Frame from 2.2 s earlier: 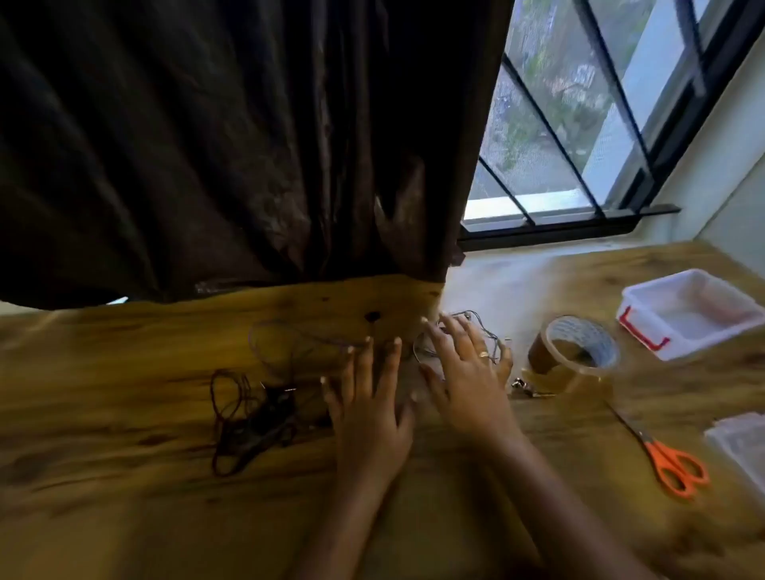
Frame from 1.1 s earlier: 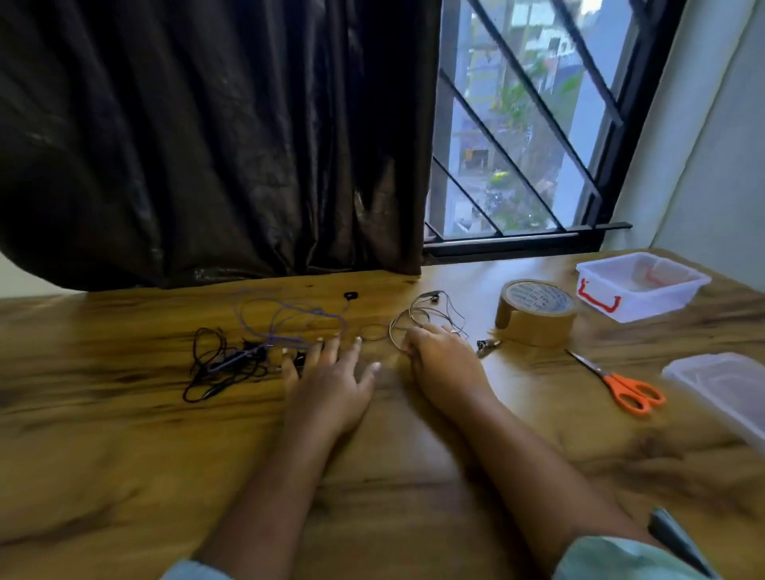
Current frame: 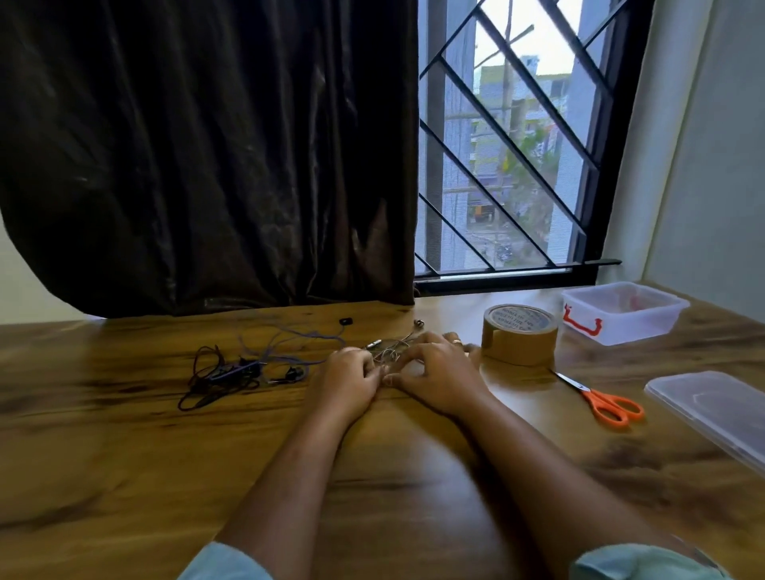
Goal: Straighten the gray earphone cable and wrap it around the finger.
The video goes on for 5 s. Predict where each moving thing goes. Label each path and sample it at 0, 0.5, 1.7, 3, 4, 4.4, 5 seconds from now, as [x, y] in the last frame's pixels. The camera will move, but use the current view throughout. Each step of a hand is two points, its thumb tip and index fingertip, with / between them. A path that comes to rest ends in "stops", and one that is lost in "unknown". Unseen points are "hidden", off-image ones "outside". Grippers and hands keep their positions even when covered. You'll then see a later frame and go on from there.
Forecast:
gray wired earphones: [394, 349] [405, 351] [455, 330] [439, 372] [420, 368] [402, 376] [404, 371]
left hand: [386, 364]/[371, 381] [339, 364]/[374, 336] [320, 327]/[290, 293] [372, 368]/[404, 343] [394, 325]/[399, 297] [371, 326]/[376, 341] [381, 317]/[389, 313]
right hand: [381, 372]/[392, 365] [455, 328]/[465, 314] [484, 296]/[462, 283] [435, 301]/[434, 308] [412, 304]/[395, 302] [499, 274]/[492, 256] [401, 318]/[390, 293]

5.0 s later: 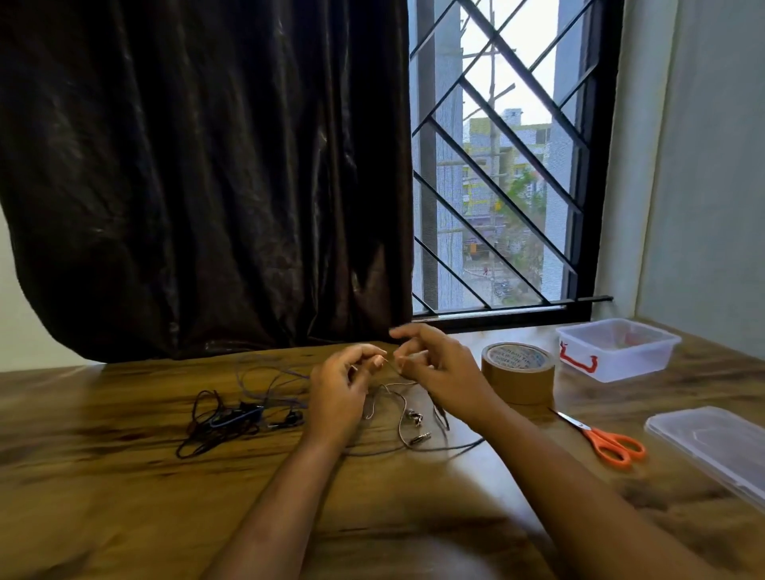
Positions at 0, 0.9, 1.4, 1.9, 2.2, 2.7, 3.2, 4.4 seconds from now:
left hand: [381, 358]/[388, 354] [328, 379]/[343, 374] [286, 339]/[322, 343] [274, 346]/[301, 362] [265, 333]/[314, 327] [390, 360]/[393, 350] [336, 339]/[356, 354] [354, 337]/[372, 352]
right hand: [400, 359]/[389, 335] [453, 313]/[441, 307] [438, 356]/[422, 352] [495, 343]/[495, 320] [471, 319]/[480, 318] [422, 356]/[426, 378] [382, 415]/[374, 381] [427, 346]/[427, 335]

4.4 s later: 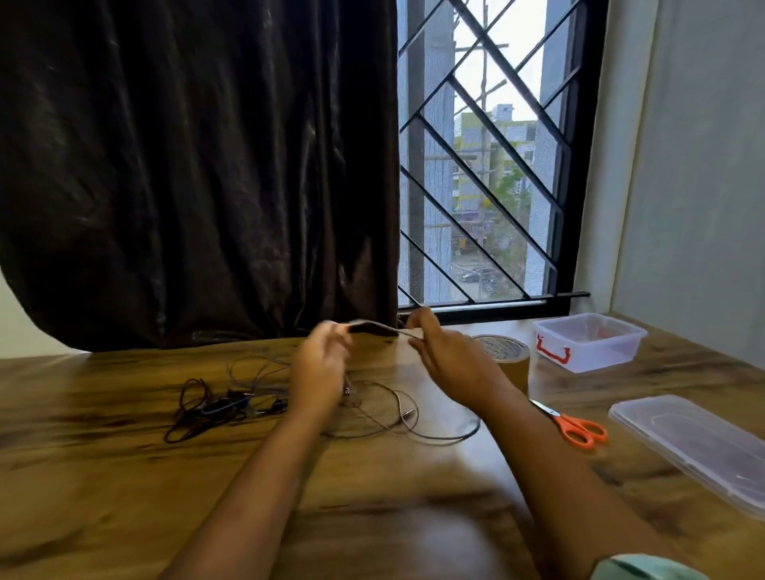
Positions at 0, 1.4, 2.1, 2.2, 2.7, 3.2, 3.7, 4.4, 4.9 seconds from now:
gray wired earphones: [398, 401] [406, 409] [396, 415] [393, 416] [389, 422] [385, 423] stops
left hand: [339, 327]/[356, 341] [348, 331]/[352, 348] [339, 326]/[345, 342] [342, 325]/[347, 340] [371, 340]/[371, 351] [386, 343]/[387, 332] [323, 315]/[339, 297] [376, 347]/[397, 358] [352, 317]/[371, 297]
right hand: [409, 336]/[410, 326] [431, 312]/[430, 323] [422, 387]/[409, 354] [434, 393]/[410, 345] [399, 333]/[388, 336] [390, 338]/[384, 335] [384, 378]/[388, 390] [381, 342]/[382, 355] [371, 370]/[368, 381]

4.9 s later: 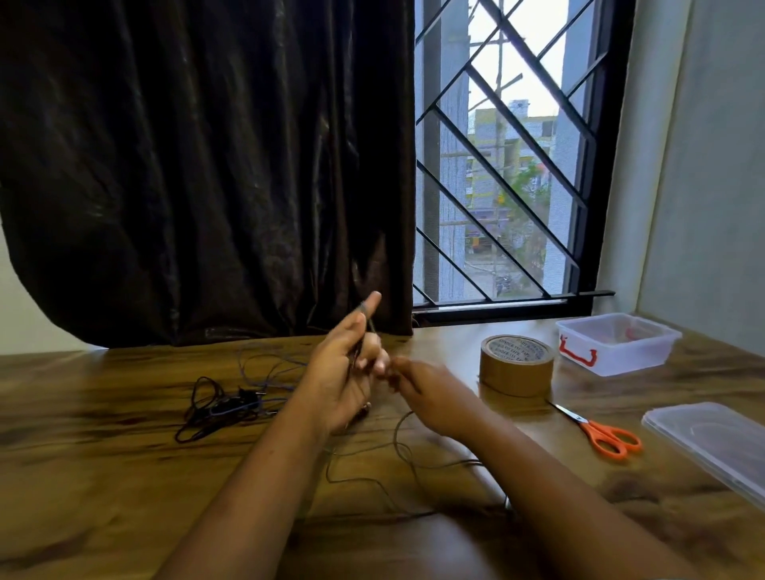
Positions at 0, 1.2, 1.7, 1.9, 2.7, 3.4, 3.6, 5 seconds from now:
gray wired earphones: [397, 428] [429, 412] [380, 379] [355, 382] [389, 395] [381, 372] [389, 370] [366, 347]
left hand: [366, 315]/[386, 295] [403, 340]/[438, 338] [333, 313]/[335, 287] [330, 317]/[308, 287] [401, 375]/[434, 382] [382, 337]/[412, 325] [394, 349]/[420, 344] [347, 319]/[380, 306]
right hand: [385, 371]/[383, 382] [434, 337]/[421, 334] [386, 391]/[384, 397] [362, 390]/[367, 395] [435, 308]/[434, 316] [400, 338]/[390, 344] [417, 315]/[394, 330] [376, 353]/[370, 371]

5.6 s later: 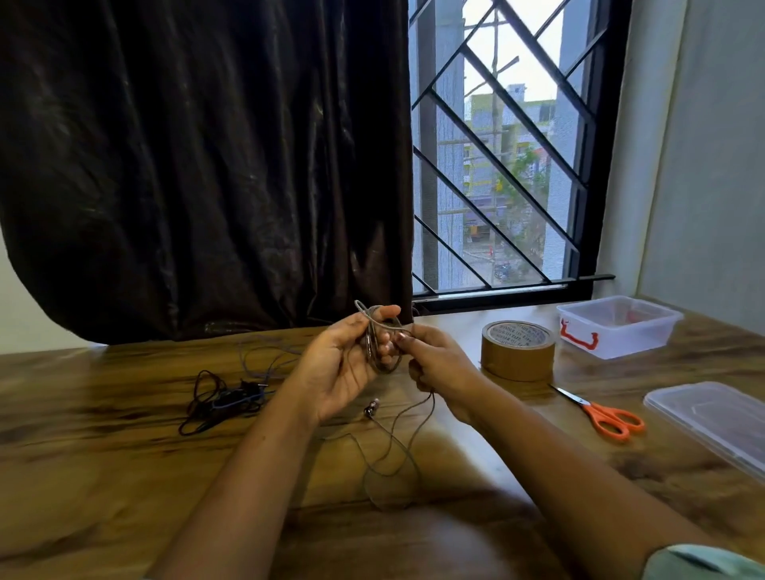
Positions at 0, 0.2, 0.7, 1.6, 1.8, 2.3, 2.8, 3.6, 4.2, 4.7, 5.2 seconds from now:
gray wired earphones: [375, 344] [380, 339] [379, 344] [397, 353] [385, 338] [334, 320] [396, 351] [345, 327] [341, 332] [392, 364] [400, 364]
left hand: [368, 318]/[400, 311] [362, 314]/[382, 317] [365, 314]/[391, 320] [389, 337]/[422, 332] [389, 314]/[417, 297] [339, 310]/[323, 277] [393, 353]/[411, 355] [328, 290]/[343, 270] [339, 313]/[341, 288] [388, 339]/[417, 346] [391, 327]/[394, 344]
right hand: [399, 335]/[385, 343] [400, 336]/[387, 330] [391, 335]/[381, 346] [441, 327]/[431, 334] [417, 351]/[411, 364] [359, 384]/[367, 394] [408, 342]/[411, 342] [411, 355]/[395, 356] [357, 367]/[353, 381] [396, 327]/[386, 326] [399, 331]/[396, 331]

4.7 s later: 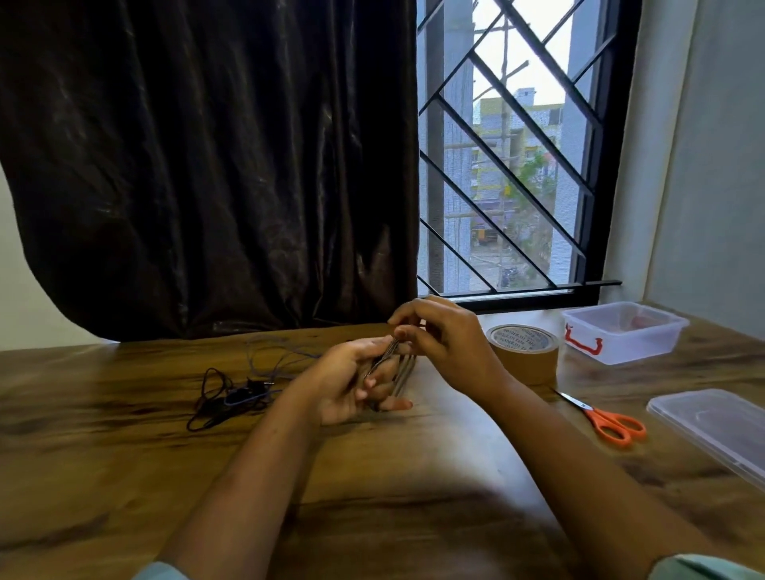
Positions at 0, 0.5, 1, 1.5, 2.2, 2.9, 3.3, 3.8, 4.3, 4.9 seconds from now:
gray wired earphones: [396, 365] [403, 365] [391, 368] [391, 376] [387, 372] [399, 380] [401, 366] [383, 370] [387, 382] [371, 366]
left hand: [392, 340]/[421, 347] [395, 329]/[397, 345] [386, 330]/[391, 348] [392, 339]/[395, 363] [384, 329]/[389, 358] [401, 339]/[403, 360] [399, 330]/[409, 357] [379, 326]/[393, 344] [381, 329]/[400, 338] [353, 325]/[362, 345]
right hand: [400, 329]/[390, 328] [403, 333]/[400, 333] [391, 357]/[388, 344] [403, 377]/[386, 361] [393, 373]/[383, 324] [410, 368]/[397, 364] [408, 365]/[400, 346] [381, 363]/[393, 311] [388, 364]/[371, 354] [403, 399]/[385, 390]

